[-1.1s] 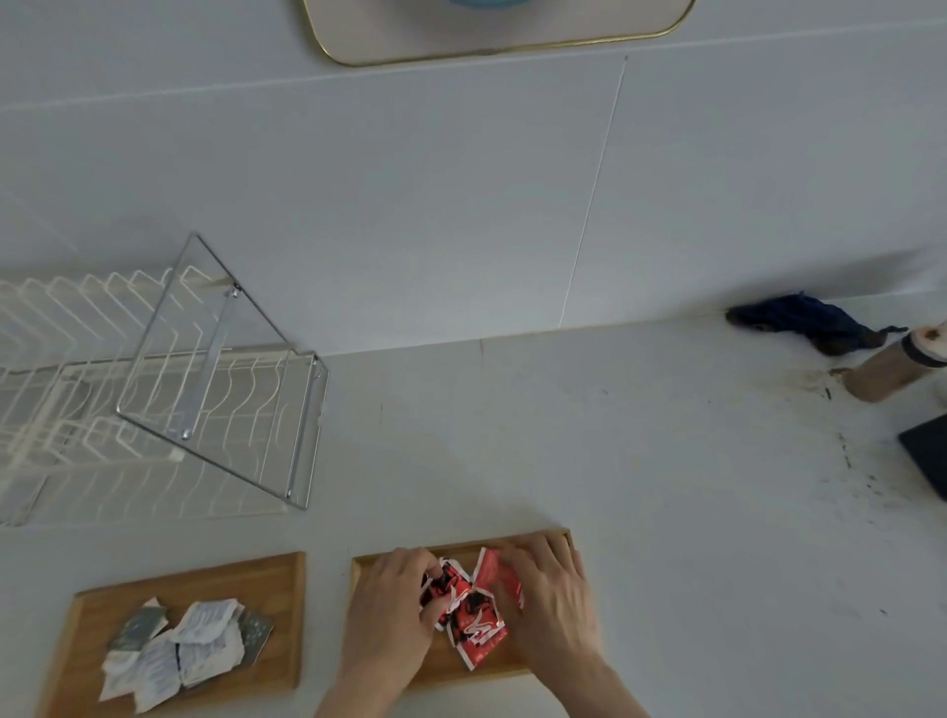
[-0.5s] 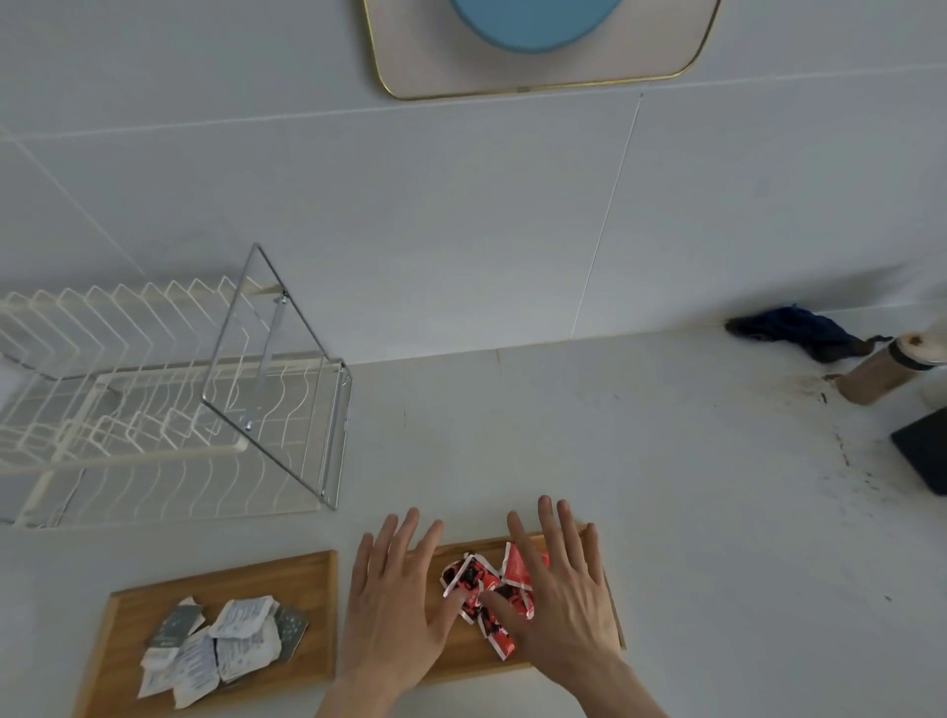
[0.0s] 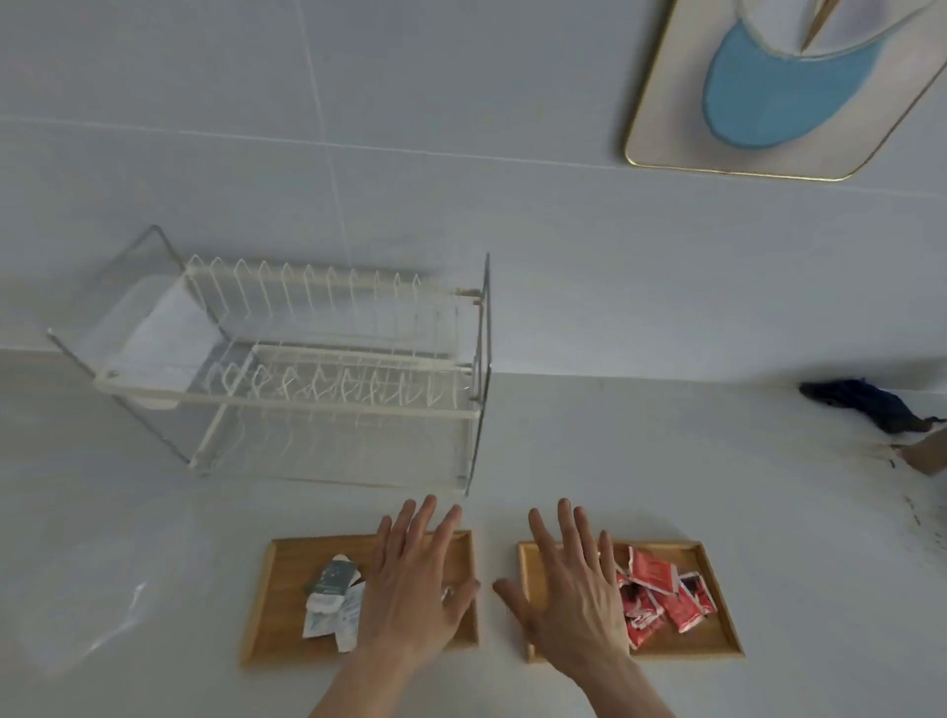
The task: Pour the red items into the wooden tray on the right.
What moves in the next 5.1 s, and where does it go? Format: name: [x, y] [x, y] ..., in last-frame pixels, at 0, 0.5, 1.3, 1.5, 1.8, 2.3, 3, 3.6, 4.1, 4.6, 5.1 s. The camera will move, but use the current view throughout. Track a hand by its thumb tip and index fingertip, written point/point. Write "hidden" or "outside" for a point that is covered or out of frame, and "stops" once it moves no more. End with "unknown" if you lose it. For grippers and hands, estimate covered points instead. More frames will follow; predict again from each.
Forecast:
clear plastic zip bag: [98, 592] [98, 592] [98, 592] [95, 591] [105, 575] [245, 534] [593, 587] outside outside outside outside
left hand: [479, 568]/[457, 495] [209, 604]/[182, 534] [35, 626]/outside [35, 641]/[13, 647] [39, 623]/[28, 619] [169, 566]/[168, 563] [520, 594]/[524, 591] outside outside outside outside
right hand: [498, 580]/[535, 507] [220, 608]/[282, 524] [129, 552]/[207, 518] [154, 561]/[206, 532] [189, 549]/[206, 524] [321, 527]/[332, 506] [681, 638]/[678, 613] outside outside outside outside

